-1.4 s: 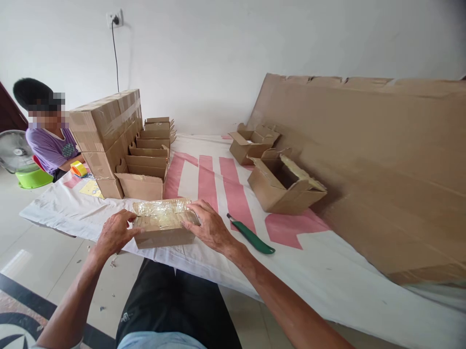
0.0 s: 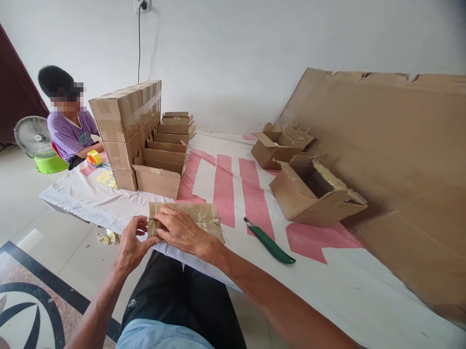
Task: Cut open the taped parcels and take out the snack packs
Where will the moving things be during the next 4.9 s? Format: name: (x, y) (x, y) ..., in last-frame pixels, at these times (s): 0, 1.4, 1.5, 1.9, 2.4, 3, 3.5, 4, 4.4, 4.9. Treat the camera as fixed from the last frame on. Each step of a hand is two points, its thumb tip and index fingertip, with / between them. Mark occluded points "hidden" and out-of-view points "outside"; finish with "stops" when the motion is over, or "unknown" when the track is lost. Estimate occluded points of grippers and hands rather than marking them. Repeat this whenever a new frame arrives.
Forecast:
green utility knife: (270, 243) (270, 243) (268, 240) (264, 235) (243, 223) (221, 218) (188, 220) (181, 216) (187, 210) (278, 204)
left hand: (158, 236)/(148, 222) (149, 225)/(160, 214) (150, 223)/(162, 212) (161, 221)/(166, 213) (165, 221)/(167, 214) (156, 232)/(163, 216) (156, 234)/(163, 218) (155, 233)/(163, 217) (153, 228)/(160, 214) (154, 224)/(161, 209)
right hand: (160, 228)/(157, 228) (220, 208)/(214, 205) (243, 217)/(241, 216) (263, 241)/(268, 245) (244, 225)/(237, 227) (227, 220)/(220, 219) (192, 220)/(186, 223) (182, 215)/(185, 222) (185, 209)/(188, 214) (276, 207)/(267, 206)

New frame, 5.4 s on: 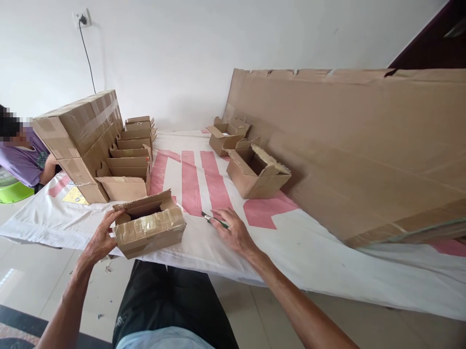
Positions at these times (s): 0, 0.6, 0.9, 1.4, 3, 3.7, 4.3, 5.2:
green utility knife: (218, 221) (228, 231) stops
right hand: (211, 218)/(209, 214) (176, 231)/(171, 236) (174, 244)/(172, 242) (168, 227)/(168, 223) (165, 193)/(177, 199) (165, 192)/(177, 197) (166, 194)/(177, 198) (169, 222)/(168, 189)

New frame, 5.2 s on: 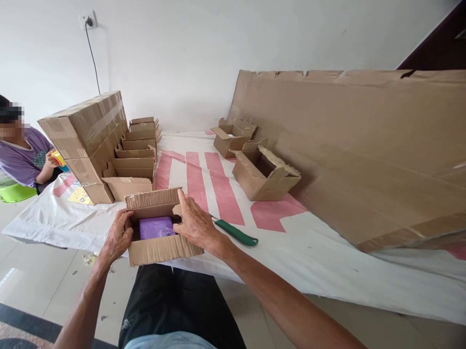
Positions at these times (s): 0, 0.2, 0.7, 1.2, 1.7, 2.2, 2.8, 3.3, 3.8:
left hand: (128, 230)/(136, 213) (129, 230)/(136, 213) (147, 244)/(133, 205) (148, 246)/(133, 205) (150, 255)/(132, 209) (152, 258)/(134, 211) (154, 259)/(137, 212) (155, 261)/(138, 213) (149, 256)/(138, 210)
right hand: (177, 223)/(175, 189) (189, 212)/(182, 189) (194, 212)/(189, 203) (196, 213)/(187, 207) (190, 230)/(182, 232) (171, 230)/(175, 234) (163, 229)/(171, 228) (158, 230)/(166, 232) unknown

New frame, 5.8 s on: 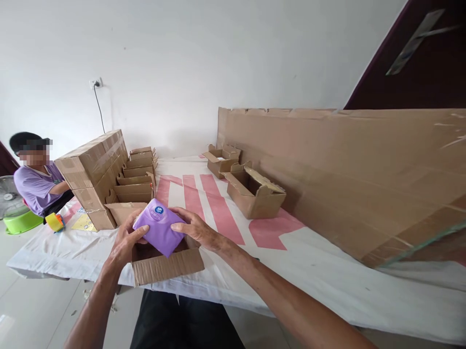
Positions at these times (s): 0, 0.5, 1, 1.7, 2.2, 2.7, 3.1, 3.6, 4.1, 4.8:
purple snack pack: (159, 226) (162, 218) (156, 205) (155, 204) (154, 204) (156, 204) (156, 205) (159, 205) (177, 229) (210, 210)
left hand: (148, 225)/(146, 212) (153, 226)/(152, 218) (149, 217)/(150, 206) (150, 215)/(151, 214) (150, 217)/(150, 215) (150, 217)/(151, 212) (152, 219)/(152, 209) (153, 219)/(153, 208) (162, 252)/(162, 226) (138, 224)/(134, 228)
right hand: (170, 226)/(164, 212) (172, 220)/(172, 204) (167, 204)/(165, 188) (162, 202)/(158, 191) (162, 202)/(160, 188) (165, 204)/(166, 187) (165, 206)/(169, 185) (164, 207)/(172, 185) (182, 235)/(180, 211) (212, 213)/(212, 211)

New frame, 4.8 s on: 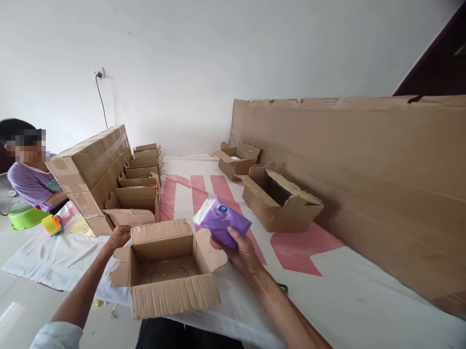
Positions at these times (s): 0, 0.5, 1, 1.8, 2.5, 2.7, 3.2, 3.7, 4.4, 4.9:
purple snack pack: (223, 222) (213, 227) (214, 226) (216, 227) (202, 208) (169, 204) (151, 216) (149, 213) (149, 206) (147, 212)
open cardboard box: (132, 215) (137, 207) (142, 200) (141, 198) (141, 195) stops
right hand: (226, 226)/(225, 222) (213, 233)/(215, 231) (214, 231)/(214, 226) (218, 231)/(219, 227) (204, 213)/(206, 204) (174, 209)/(175, 195) (158, 219)/(157, 206) (175, 209)/(175, 202) (193, 217)/(193, 210) (203, 256)/(201, 247)

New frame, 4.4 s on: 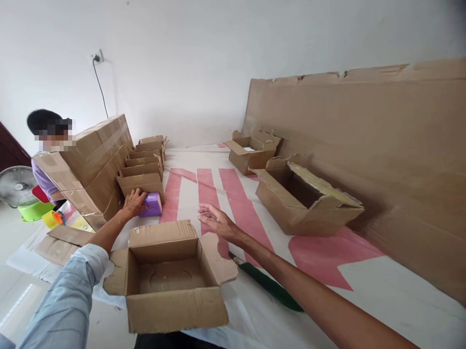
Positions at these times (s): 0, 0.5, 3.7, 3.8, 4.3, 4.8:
small taped cardboard parcel: (170, 276) (170, 274) (187, 208) stops
left hand: (145, 208)/(148, 197) (136, 216)/(140, 204) (158, 334)/(162, 307) (165, 345)/(171, 321) (135, 292)/(135, 292) (142, 287)/(144, 293)
right hand: (197, 218)/(197, 209) (207, 264)/(205, 253) (200, 218)/(204, 202) (201, 220)/(206, 203) (220, 245)/(219, 234) (184, 278)/(182, 274)

